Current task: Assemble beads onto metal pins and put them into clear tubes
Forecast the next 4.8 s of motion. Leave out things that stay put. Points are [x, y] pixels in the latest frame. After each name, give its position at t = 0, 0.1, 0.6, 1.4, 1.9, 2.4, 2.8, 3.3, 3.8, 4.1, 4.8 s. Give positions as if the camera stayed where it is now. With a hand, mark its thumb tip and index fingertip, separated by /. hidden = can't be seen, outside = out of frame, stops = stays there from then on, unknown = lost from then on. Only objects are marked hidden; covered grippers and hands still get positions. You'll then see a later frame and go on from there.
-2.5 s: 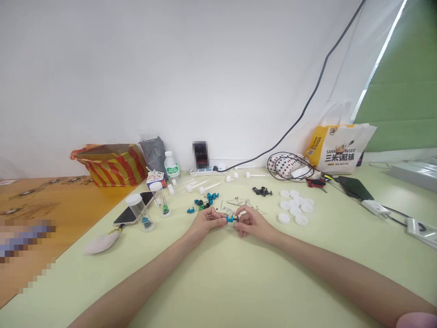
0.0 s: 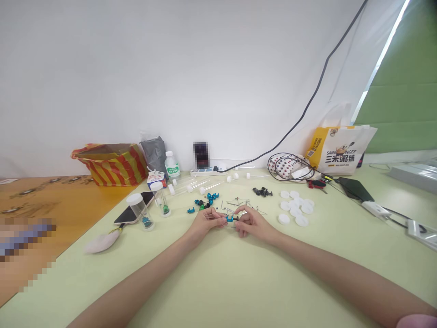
left hand: [225, 221]/[218, 221] [225, 221]/[218, 221] [226, 221]/[218, 221] [227, 223]/[218, 222] [227, 224]/[218, 224] [228, 227]/[216, 226] [228, 221]/[222, 222] [227, 220]/[229, 226] [227, 220]/[229, 226] [227, 220]/[228, 226] [225, 218]/[226, 223]

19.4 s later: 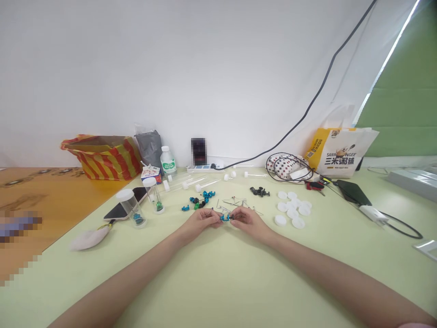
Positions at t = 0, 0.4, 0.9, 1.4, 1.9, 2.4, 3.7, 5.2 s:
right hand: [233, 223]/[232, 218] [233, 222]/[231, 219] [234, 218]/[233, 221] [233, 223]/[232, 213] [233, 221]/[232, 217] [233, 219]/[232, 218] [234, 218]/[231, 219] [235, 214]/[232, 224]

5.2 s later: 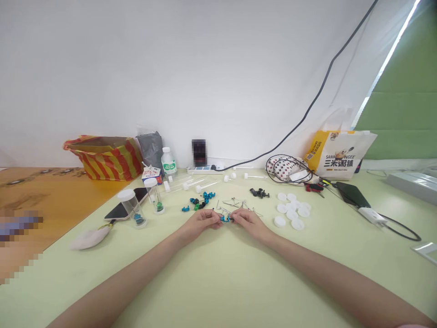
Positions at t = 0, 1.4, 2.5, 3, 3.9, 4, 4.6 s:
right hand: [234, 215]/[232, 225] [233, 219]/[232, 221] [233, 220]/[232, 219] [232, 223]/[232, 217] [233, 221]/[231, 219] [233, 221]/[231, 220] [232, 224]/[232, 219]

